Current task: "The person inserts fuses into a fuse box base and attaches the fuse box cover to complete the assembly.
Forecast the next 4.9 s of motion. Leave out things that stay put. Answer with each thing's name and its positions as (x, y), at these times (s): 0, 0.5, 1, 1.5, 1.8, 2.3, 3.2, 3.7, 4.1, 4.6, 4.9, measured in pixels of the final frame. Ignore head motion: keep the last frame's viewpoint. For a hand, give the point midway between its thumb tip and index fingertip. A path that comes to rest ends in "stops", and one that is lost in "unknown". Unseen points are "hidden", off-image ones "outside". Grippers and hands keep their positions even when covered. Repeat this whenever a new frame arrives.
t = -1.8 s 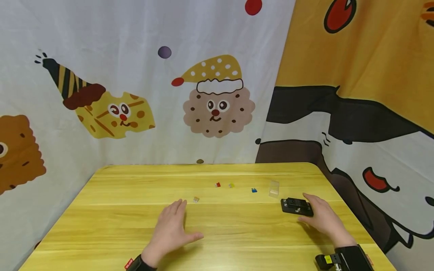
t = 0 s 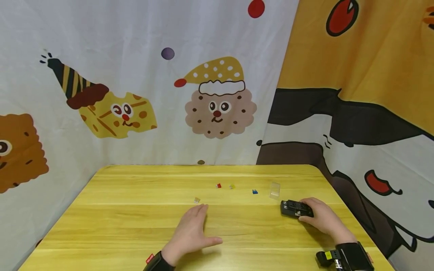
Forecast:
black fuse box base: (296, 209) (282, 209) (268, 211) (254, 216) (247, 217) (237, 220) (231, 220) (226, 221) stops
left hand: (216, 223) (222, 221) (223, 220) (224, 221) (225, 221) (226, 222) (223, 225) (218, 227) stops
right hand: (302, 212) (287, 212) (273, 215) (259, 219) (252, 220) (242, 223) (236, 225) (231, 226) stops

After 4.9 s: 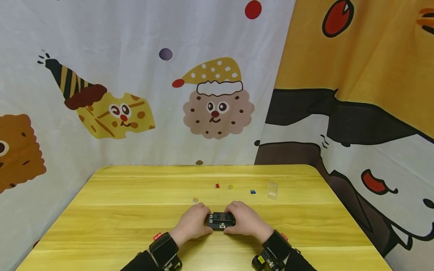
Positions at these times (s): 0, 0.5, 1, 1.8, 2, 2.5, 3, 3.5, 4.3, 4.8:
right hand: (227, 225) (227, 225) (227, 226) (238, 209) (246, 203) (256, 196) stops

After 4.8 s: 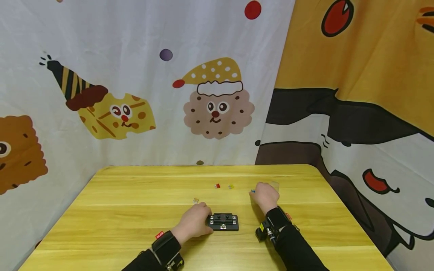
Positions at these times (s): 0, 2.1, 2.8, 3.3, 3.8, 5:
small blue blade fuse: (253, 191) (250, 191) (245, 192) (240, 195) (234, 198) (226, 204)
left hand: (212, 227) (213, 227) (212, 227) (212, 227) (213, 227) (224, 205)
right hand: (256, 197) (254, 194) (249, 195) (243, 198) (237, 202) (230, 208)

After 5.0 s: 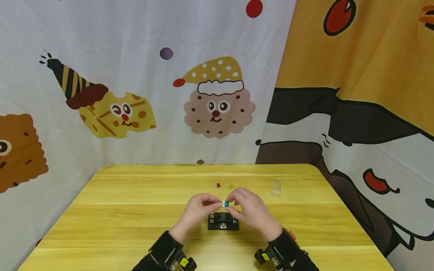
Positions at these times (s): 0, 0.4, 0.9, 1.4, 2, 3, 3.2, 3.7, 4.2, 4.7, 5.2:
left hand: (224, 205) (224, 205) (223, 205) (222, 202) (223, 202) (225, 203) (224, 204) (222, 209) (220, 215) (216, 220) (215, 224)
right hand: (230, 207) (228, 208) (229, 205) (233, 197) (228, 200) (228, 202) (229, 202) (229, 202) (229, 202) (228, 203) (225, 205)

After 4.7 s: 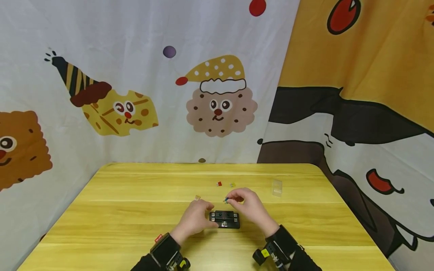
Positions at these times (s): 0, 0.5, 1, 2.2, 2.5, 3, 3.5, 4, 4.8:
small blue blade fuse: (227, 199) (225, 202) (223, 202) (220, 207) (219, 208) (218, 210) stops
right hand: (229, 202) (226, 204) (224, 205) (222, 209) (223, 209) (221, 211) stops

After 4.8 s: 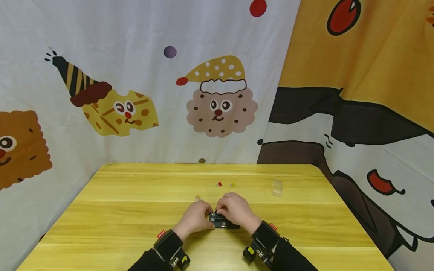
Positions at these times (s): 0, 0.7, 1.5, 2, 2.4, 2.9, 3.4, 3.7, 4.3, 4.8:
right hand: (219, 213) (219, 213) (219, 213) (219, 213) (219, 213) (219, 214) (222, 214) (224, 216) (230, 218) (233, 220)

